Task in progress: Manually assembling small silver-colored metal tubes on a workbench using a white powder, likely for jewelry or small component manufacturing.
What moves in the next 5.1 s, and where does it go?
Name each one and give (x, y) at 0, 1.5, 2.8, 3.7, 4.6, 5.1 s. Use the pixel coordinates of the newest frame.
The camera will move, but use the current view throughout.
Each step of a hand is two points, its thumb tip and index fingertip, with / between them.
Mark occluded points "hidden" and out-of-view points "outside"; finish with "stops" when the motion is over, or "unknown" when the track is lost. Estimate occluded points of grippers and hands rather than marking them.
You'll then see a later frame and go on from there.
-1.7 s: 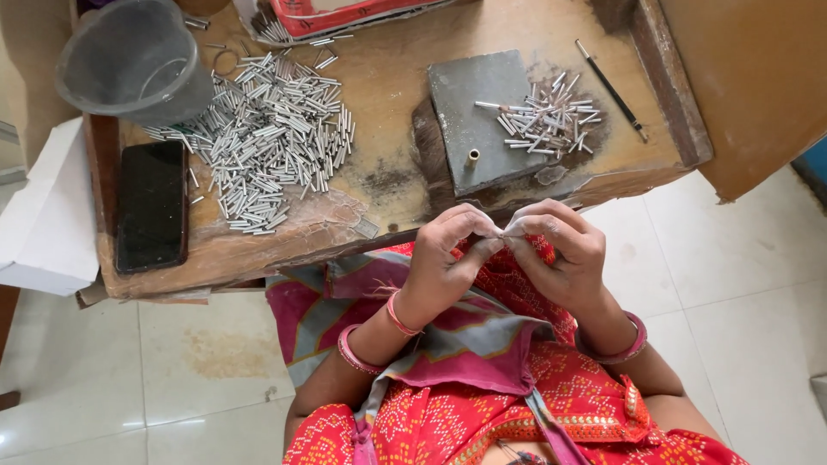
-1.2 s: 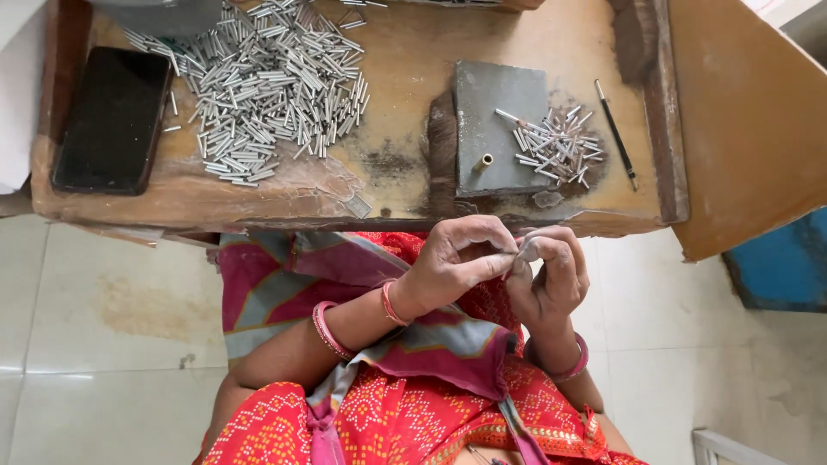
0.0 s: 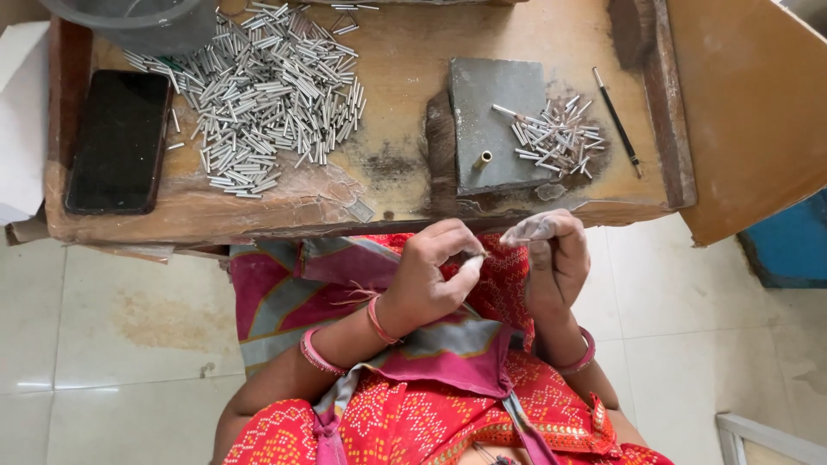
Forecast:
small silver tube: (483, 256) (481, 239) (494, 261) (482, 237) hidden hidden
left hand: (473, 260)/(476, 254) (469, 241)/(466, 233) (488, 263)/(475, 261) (477, 238)/(471, 243) (443, 227)/(431, 205) (445, 190)/(453, 176)
right hand: (534, 238)/(538, 234) (490, 245)/(500, 232) (505, 262)/(511, 254) (483, 244)/(487, 225) (493, 221)/(492, 216) (566, 151)/(574, 155)

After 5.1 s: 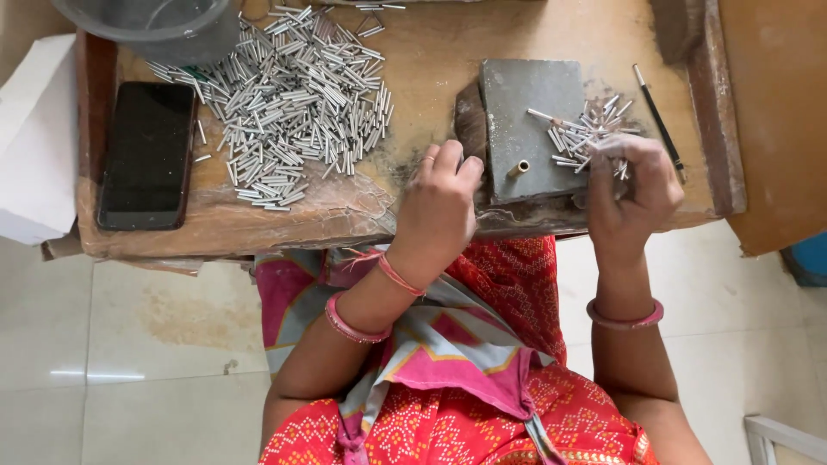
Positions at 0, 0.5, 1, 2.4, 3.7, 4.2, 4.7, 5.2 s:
left hand: (464, 190)/(473, 175) (469, 202)/(487, 149) (453, 193)/(457, 170) (438, 207)/(452, 195) (502, 255)/(501, 247) (400, 129)/(403, 121) (475, 192)/(487, 181) (516, 229)/(533, 217)
right hand: (598, 148)/(608, 152) (516, 170)/(516, 154) (482, 200)/(479, 185) (493, 247)/(493, 231) (520, 259)/(532, 251) (526, 217)/(528, 212) (518, 216)/(525, 211) (534, 216)/(524, 215)

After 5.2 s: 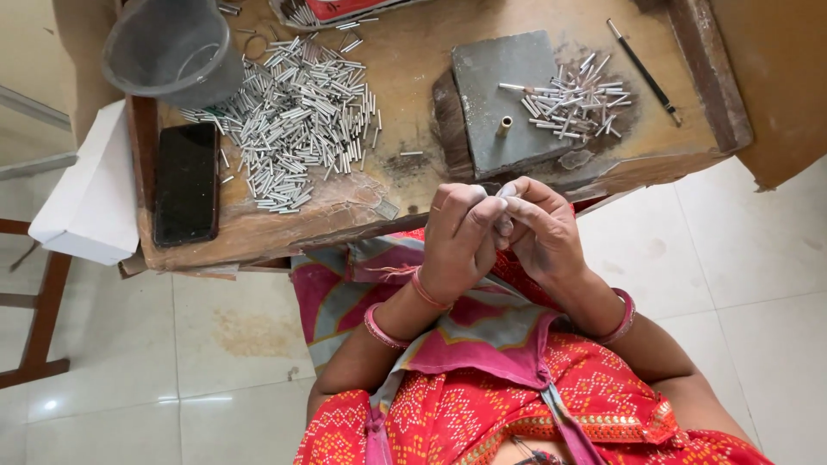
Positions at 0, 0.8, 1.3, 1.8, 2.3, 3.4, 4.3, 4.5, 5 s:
small silver tube: (500, 198) (514, 216) (513, 209) (517, 212) (519, 214) (507, 214) (503, 225) (504, 232) hidden
left hand: (492, 213)/(498, 199) (507, 222)/(497, 215) (507, 217)/(494, 211) (511, 218)/(499, 211) (512, 219)/(501, 214) (500, 212)/(490, 217) (498, 226)/(489, 225) (496, 234)/(488, 236) (514, 281)/(492, 278)
right hand: (516, 200)/(506, 200) (538, 217)/(536, 214) (531, 215)/(533, 209) (532, 214)/(530, 201) (527, 216)/(528, 199) (515, 216)/(524, 206) (511, 226)/(523, 219) (511, 233)/(522, 227) (524, 286)/(529, 272)

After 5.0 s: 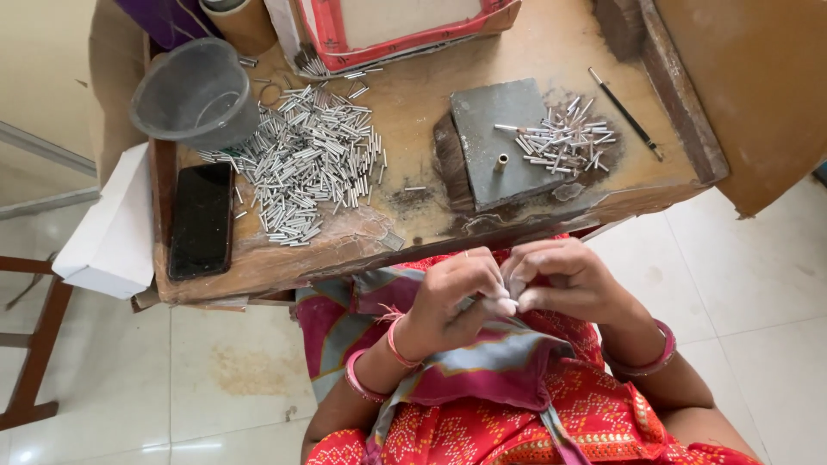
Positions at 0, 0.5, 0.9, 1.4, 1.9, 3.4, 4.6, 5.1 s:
left hand: (509, 295)/(488, 292) (411, 187)/(415, 176) (454, 215)/(456, 205) (426, 218)/(428, 192) (430, 269)/(436, 255) (451, 208)/(448, 200) (469, 229)/(471, 226) (402, 197)/(409, 181)
right hand: (519, 301)/(522, 287) (522, 172)/(532, 152) (500, 159)/(501, 151) (466, 221)/(465, 208) (463, 225)/(461, 207) (468, 203)/(469, 195) (500, 240)/(504, 233) (500, 242)/(506, 233)

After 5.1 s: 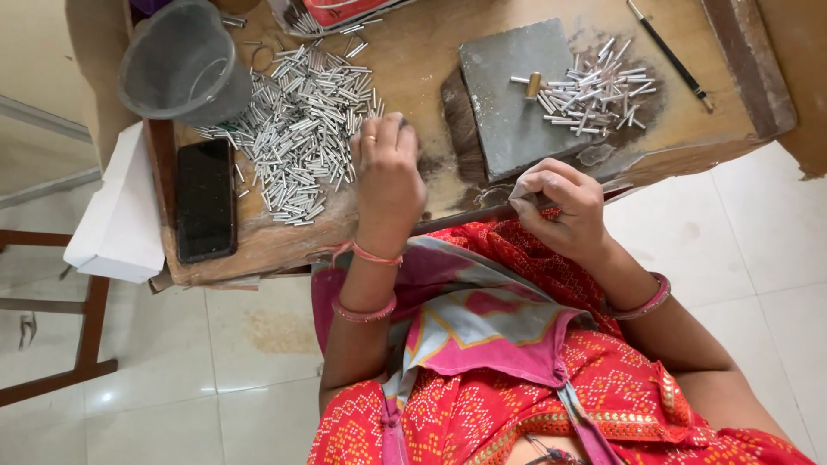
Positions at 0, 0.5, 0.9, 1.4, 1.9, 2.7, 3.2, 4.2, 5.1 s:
small silver tube: hidden hidden hidden (517, 219) (522, 227) (519, 222) (523, 221) (528, 232) (553, 132)
left hand: (407, 153)/(412, 134) (507, 205)/(503, 191) (503, 218)/(508, 206) (515, 231)/(510, 225) (515, 234)/(500, 226) (513, 231)/(497, 225) (512, 227)/(501, 220) (525, 238)/(515, 238) (488, 200)/(467, 150)
right hand: (517, 198)/(523, 189) (528, 190)/(517, 189) (525, 224)/(509, 211) (544, 232)/(545, 226) (548, 230)/(542, 214) (532, 221)/(536, 217) (542, 229)/(539, 215) (538, 231)/(546, 224) (559, 135)/(568, 129)

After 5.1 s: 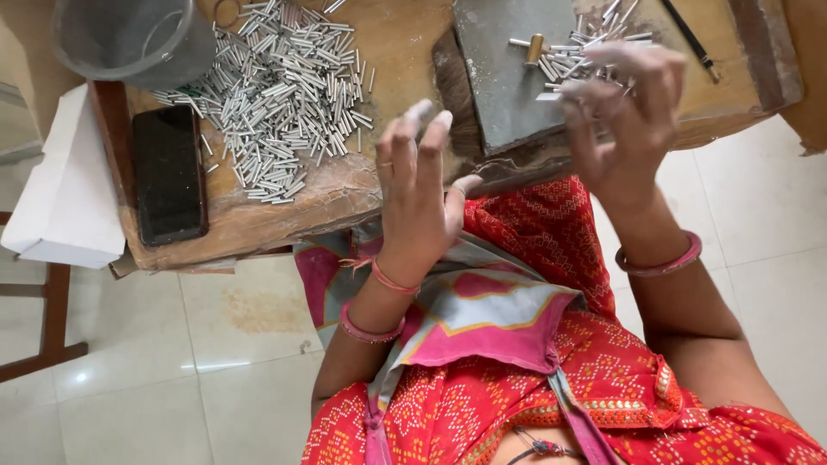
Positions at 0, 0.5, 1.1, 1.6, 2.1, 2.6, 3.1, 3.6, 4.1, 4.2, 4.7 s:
small silver tube: hidden hidden hidden hidden hidden hidden hidden hidden (394, 120) (394, 120) (452, 158)
left hand: (478, 175)/(453, 121) (432, 167)/(456, 105) (456, 153)/(454, 140) (456, 164)/(450, 133) (435, 160)/(440, 145) (489, 212)/(500, 195) (495, 208)/(491, 209) (355, 136)/(361, 130) (357, 128)/(357, 113) (375, 117)/(367, 100) (444, 167)/(448, 152)
right hand: (556, 101)/(566, 94) (471, 159)/(469, 141) (471, 149)/(474, 140) (499, 168)/(503, 158) (492, 193)/(493, 184) (511, 210)/(505, 202) (510, 218)/(519, 208) (512, 179)/(519, 172) (512, 179)/(518, 169) (510, 179)/(517, 172) (501, 182)/(511, 171)

